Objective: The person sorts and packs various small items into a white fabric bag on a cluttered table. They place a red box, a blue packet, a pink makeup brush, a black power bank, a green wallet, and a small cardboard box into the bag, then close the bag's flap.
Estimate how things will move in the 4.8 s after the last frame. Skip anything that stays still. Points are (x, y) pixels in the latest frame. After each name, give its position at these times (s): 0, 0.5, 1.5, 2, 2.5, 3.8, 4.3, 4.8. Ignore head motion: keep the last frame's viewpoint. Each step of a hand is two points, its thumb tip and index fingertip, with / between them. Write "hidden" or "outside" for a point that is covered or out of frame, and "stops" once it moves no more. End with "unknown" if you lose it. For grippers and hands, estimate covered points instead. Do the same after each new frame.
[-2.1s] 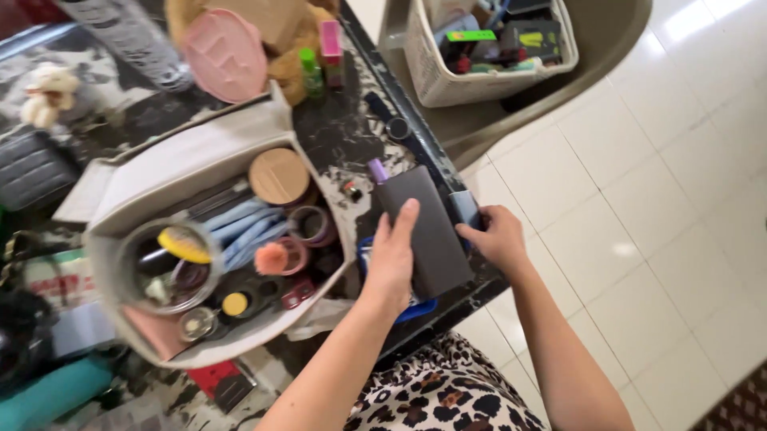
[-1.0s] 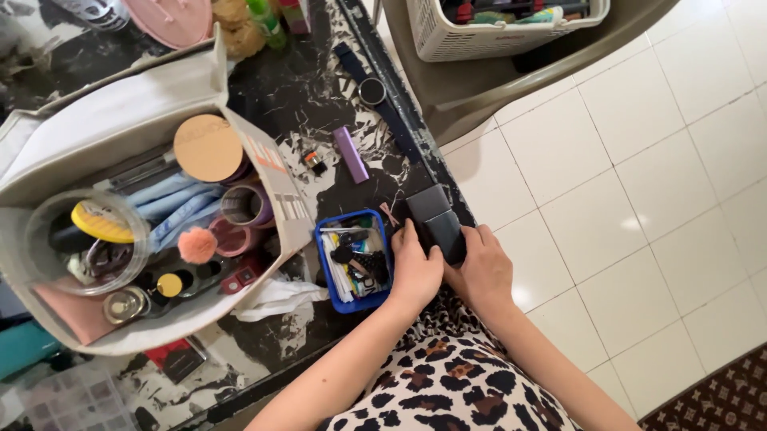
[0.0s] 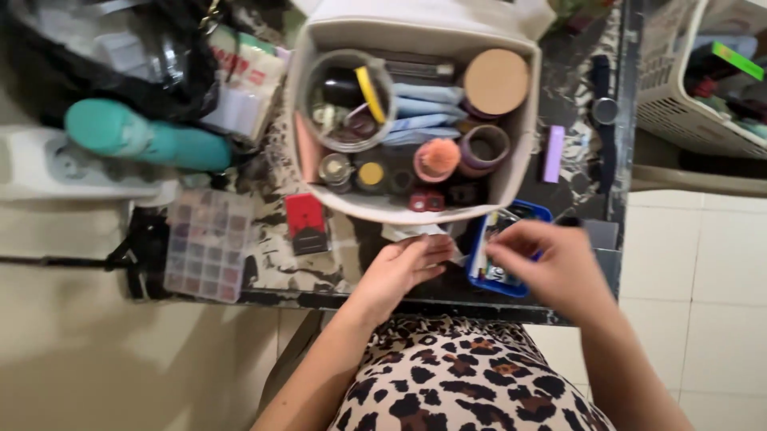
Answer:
crumpled white tissue: (419, 235) (419, 235) (444, 241) (436, 283) (326, 254) (261, 249) stops
red and black box: (307, 223) (307, 223) (280, 212) (286, 203) (278, 198) stops
silver coin: hidden (312, 170) (312, 170) hidden hidden hidden (332, 210) (362, 207)
small white tube: hidden hidden hidden hidden hidden (238, 65) (238, 65) (328, 73)
left hand: (429, 238)/(449, 235) (294, 232)/(315, 237) (301, 234)/(264, 223) (308, 230)/(265, 207) (327, 267)/(330, 260) (272, 173)/(271, 172) (190, 164)/(209, 150) (334, 88)/(325, 76)
right hand: (483, 255)/(484, 247) (421, 229)/(421, 263) (450, 246)/(458, 240) (454, 305)/(451, 291) (338, 268)/(331, 258) (313, 229)/(311, 228) (289, 173)/(259, 185) (311, 173)/(292, 182)

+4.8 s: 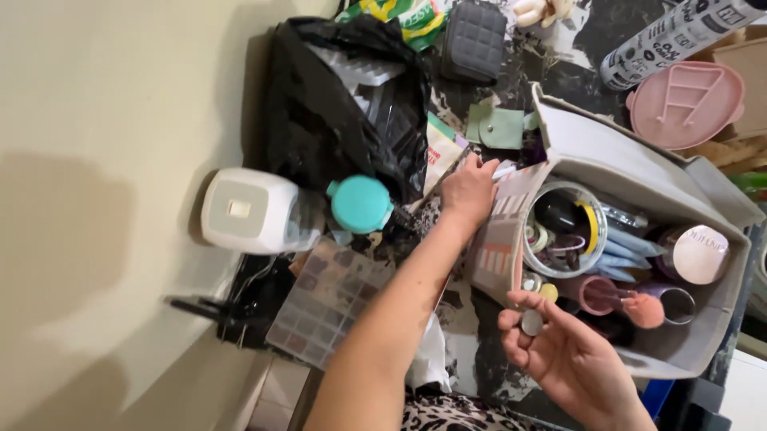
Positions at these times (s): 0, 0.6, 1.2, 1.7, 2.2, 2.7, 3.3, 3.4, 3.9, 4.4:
small white tube: (501, 171) (473, 192) (586, 322) (555, 269) hidden hidden hidden hidden hidden hidden
green snap wallet: (496, 127) (496, 127) (496, 127) (496, 127) (496, 127) (496, 125) (554, 82) (579, 146) (599, 292) (531, 264)
left hand: (499, 185)/(494, 172) (478, 188)/(478, 188) (578, 331)/(576, 318) (527, 293)/(538, 265) (569, 293)/(559, 271) (490, 136)/(486, 109) (529, 94)/(526, 90) (558, 153)/(565, 141) (559, 292)/(523, 258) (526, 286)/(515, 245)
right hand: (548, 303)/(511, 298) (539, 282)/(530, 299) (598, 313)/(583, 306) (558, 271)/(556, 260) (557, 262)/(548, 252) (634, 282)/(610, 271) (696, 285)/(673, 271) (707, 294)/(709, 252) (597, 307)/(596, 323) (521, 278)/(531, 276)

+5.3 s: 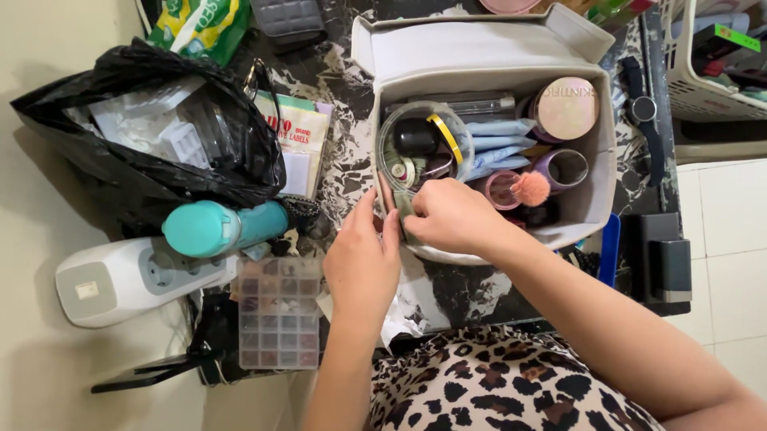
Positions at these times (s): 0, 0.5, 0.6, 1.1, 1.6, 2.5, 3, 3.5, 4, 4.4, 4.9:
green snap wallet: (404, 206) (395, 194) (396, 194) (396, 202) (401, 214) (379, 248) stops
white fabric storage bag: (494, 153) (494, 153) (494, 153) (494, 153) (494, 153) (494, 153) (473, 144) (453, 123) (397, 193) (423, 192) (461, 186)
black compact case: hidden hidden hidden hidden hidden hidden hidden (562, 77) (562, 84) (524, 80) (716, 86)
left hand: (393, 214)/(374, 192) (386, 215)/(372, 188) (387, 212)/(373, 190) (385, 212)/(376, 191) (383, 207)/(353, 184) (580, 275)/(581, 291) (472, 230)/(468, 235) (451, 201)/(468, 206) (410, 290)/(424, 292) (473, 285)/(462, 300) (487, 282)/(488, 292)
right hand: (406, 218)/(431, 231) (390, 208)/(417, 220) (391, 209)/(413, 226) (397, 218)/(414, 229) (407, 210)/(412, 222) (674, 243)/(675, 250) (709, 214)/(700, 223) (700, 217)/(691, 225) (551, 111)/(568, 82) (531, 69)/(522, 75) (721, 85)/(704, 80)

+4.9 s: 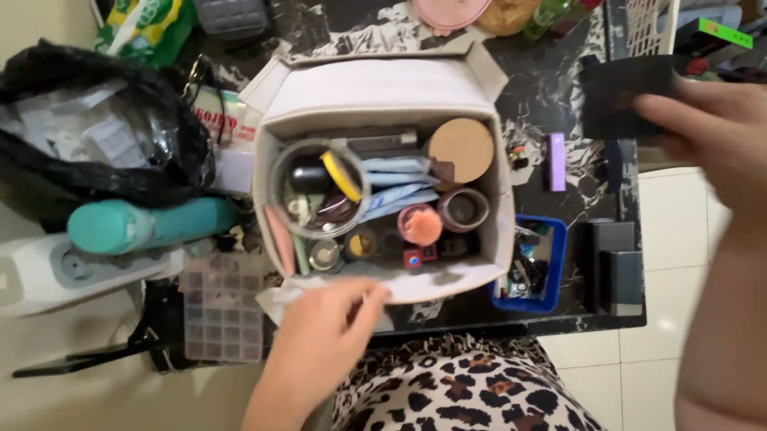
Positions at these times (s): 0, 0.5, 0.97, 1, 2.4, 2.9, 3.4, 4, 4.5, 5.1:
red and black box: (289, 259) (289, 259) (289, 259) (289, 259) (289, 259) (288, 247) (295, 240) (246, 255) (519, 197) (608, 16)
black compact case: (628, 98) (488, 209) (387, 221) (381, 222) (378, 233) (372, 231) (372, 231) hidden hidden hidden
left hand: (383, 296)/(392, 305) (380, 250)/(385, 242) (373, 268)/(391, 240) (375, 268)/(391, 241) (366, 248)/(366, 228) (293, 256)/(272, 257) (302, 253)/(285, 253) (229, 262)/(196, 256) (414, 228)/(412, 200) (410, 242)/(404, 224)
right hand: (640, 97)/(628, 89) (516, 231)/(507, 214) (422, 236)/(411, 229) (410, 240)/(396, 230) (387, 219)/(385, 224) (503, 242)/(491, 240) (460, 268)/(447, 264) (372, 295)/(362, 262) (522, 231)/(526, 253) (621, 24)/(611, 48)

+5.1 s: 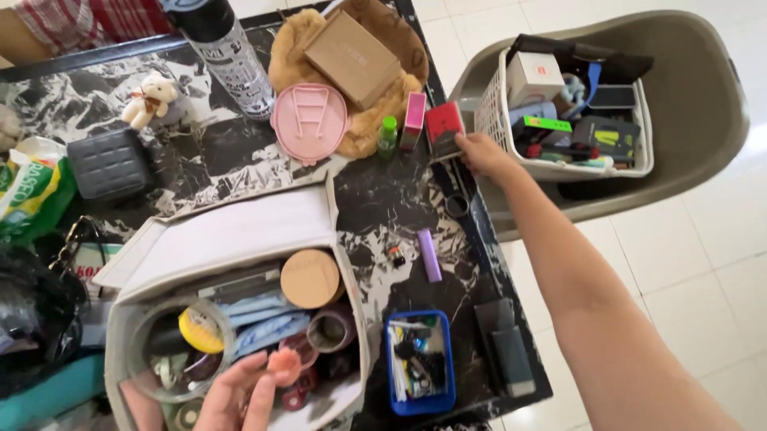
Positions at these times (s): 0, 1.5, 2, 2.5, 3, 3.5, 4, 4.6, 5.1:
small brown cardboard box: (352, 59) (352, 59) (342, 53) (330, 36) (289, 257) (306, 304) (289, 292) (328, 286) (352, 334)
left hand: (268, 379)/(267, 358) (245, 425)/outside unknown
right hand: (456, 135)/(457, 152) (417, 301)/(426, 320) (327, 104)/(390, 31) (335, 113)/(376, 40) (379, 340)/(396, 252) (340, 400)/(365, 345) (330, 388)/(323, 326) (376, 354)/(373, 285) (412, 344)/(388, 298)

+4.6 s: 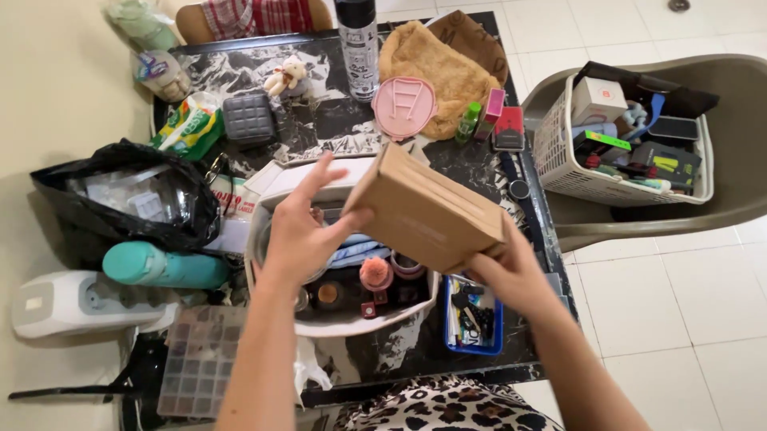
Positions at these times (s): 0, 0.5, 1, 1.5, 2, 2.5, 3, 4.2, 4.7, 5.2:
small brown cardboard box: (429, 212) (441, 245) (428, 240) (435, 230) (428, 228) (514, 227) (533, 236) (704, 155) (709, 160) (747, 146)
left hand: (368, 218)/(340, 168) (383, 286)/(386, 230) (369, 243)/(372, 236) (366, 221)/(379, 222) (395, 242)/(394, 236) (453, 242)/(456, 220) (461, 244)/(458, 254) (580, 271)/(561, 256) (591, 281)/(574, 271) (562, 264)/(562, 245)
right hand: (468, 258)/(473, 204) (495, 259)/(482, 217) (495, 252)/(478, 252) (511, 237)/(503, 216) (510, 208)/(493, 197) (574, 230)/(574, 205) (596, 253)/(589, 234) (699, 175)/(691, 191) (705, 176)/(704, 190) (644, 220)/(622, 225)

